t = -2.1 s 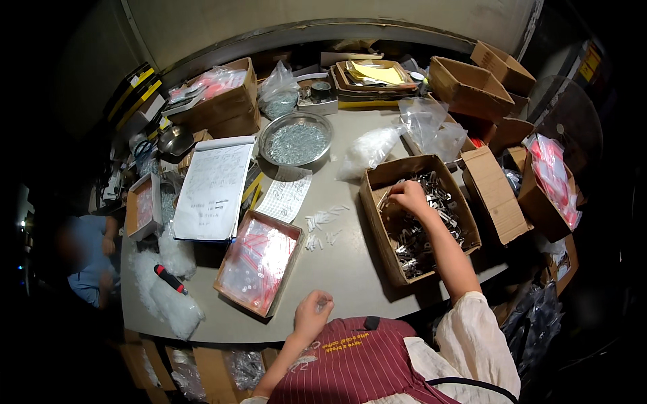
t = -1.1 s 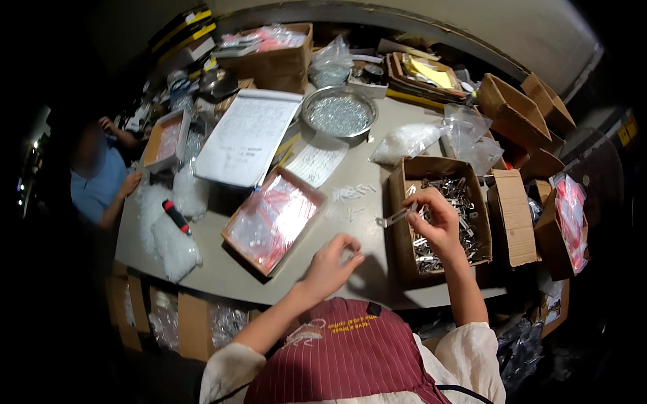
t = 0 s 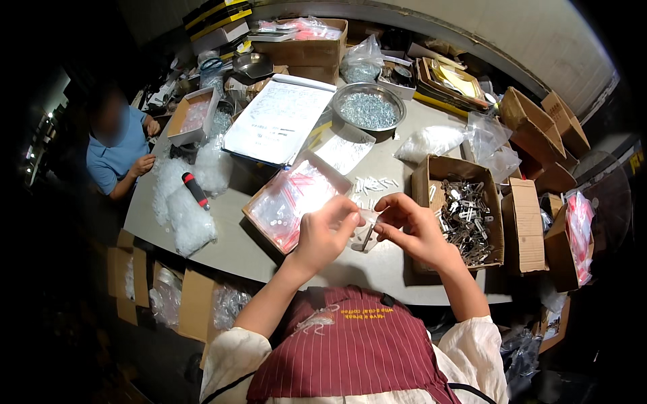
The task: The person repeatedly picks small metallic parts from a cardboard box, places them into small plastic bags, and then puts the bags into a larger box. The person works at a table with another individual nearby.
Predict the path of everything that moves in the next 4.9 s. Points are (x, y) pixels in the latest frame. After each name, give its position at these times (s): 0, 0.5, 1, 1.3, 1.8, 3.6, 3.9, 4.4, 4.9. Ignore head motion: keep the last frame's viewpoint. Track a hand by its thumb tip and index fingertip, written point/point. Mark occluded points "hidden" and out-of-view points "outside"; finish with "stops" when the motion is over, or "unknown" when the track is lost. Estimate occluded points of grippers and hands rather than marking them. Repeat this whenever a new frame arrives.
small clear zip bag: (362, 230) (348, 247) (312, 256) (309, 255) (313, 253) hidden hidden hidden hidden
small clear zip bag: hidden hidden hidden hidden hidden hidden (284, 205) (286, 203) (297, 232)
left hand: (356, 216)/(356, 215) (348, 234)/(347, 234) (310, 243)/(308, 242) (302, 245)/(301, 245) (303, 247)/(303, 247) (304, 215)/(307, 206) (298, 214)/(292, 212) (297, 205)/(297, 202) (305, 222)/(299, 222)
right hand: (380, 229)/(380, 212) (360, 239)/(362, 231) (328, 246)/(323, 241) (320, 248)/(318, 243) (321, 250)/(320, 244) (556, 338)/(550, 338) (381, 200)/(381, 180) (384, 227)/(383, 223) (367, 234)/(371, 228)

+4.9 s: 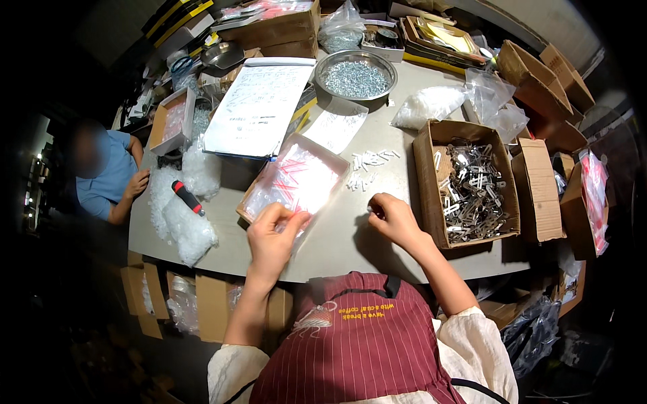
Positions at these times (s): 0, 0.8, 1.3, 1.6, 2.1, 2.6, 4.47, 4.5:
small clear zip bag: (294, 228) (368, 248) (363, 239) (371, 249) (367, 243) (365, 243) (369, 233) (369, 233)
left hand: (300, 216)/(294, 217) (360, 243)/(365, 222) (372, 248)/(364, 234) (386, 267)/(388, 244) (384, 258)/(382, 239) (383, 250)/(380, 232) (379, 241)/(385, 227) (379, 239)/(385, 225)
right hand: (372, 215)/(375, 208) (384, 268)/(362, 249) (441, 164)/(441, 157) (434, 165)/(436, 162) (425, 169)/(426, 163) (429, 162)/(430, 161) (389, 245)/(389, 230) (390, 242)/(389, 228)

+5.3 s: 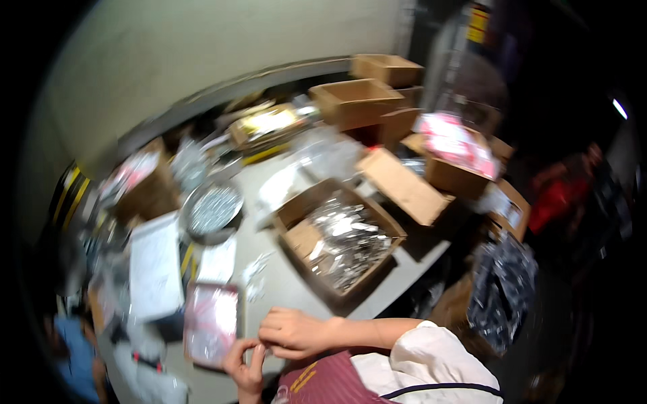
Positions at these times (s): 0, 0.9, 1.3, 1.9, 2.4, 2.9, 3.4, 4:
small clear zip bag: (263, 350) (215, 384) outside hidden hidden hidden hidden hidden
left hand: (257, 348)/(255, 344) (203, 390)/(204, 385) outside outside outside outside outside outside
right hand: (273, 347)/(270, 339) (237, 309)/(219, 297) (216, 310)/(212, 307) (235, 396)/(225, 400) (225, 390)/(217, 394) (215, 381)/(211, 380) outside outside

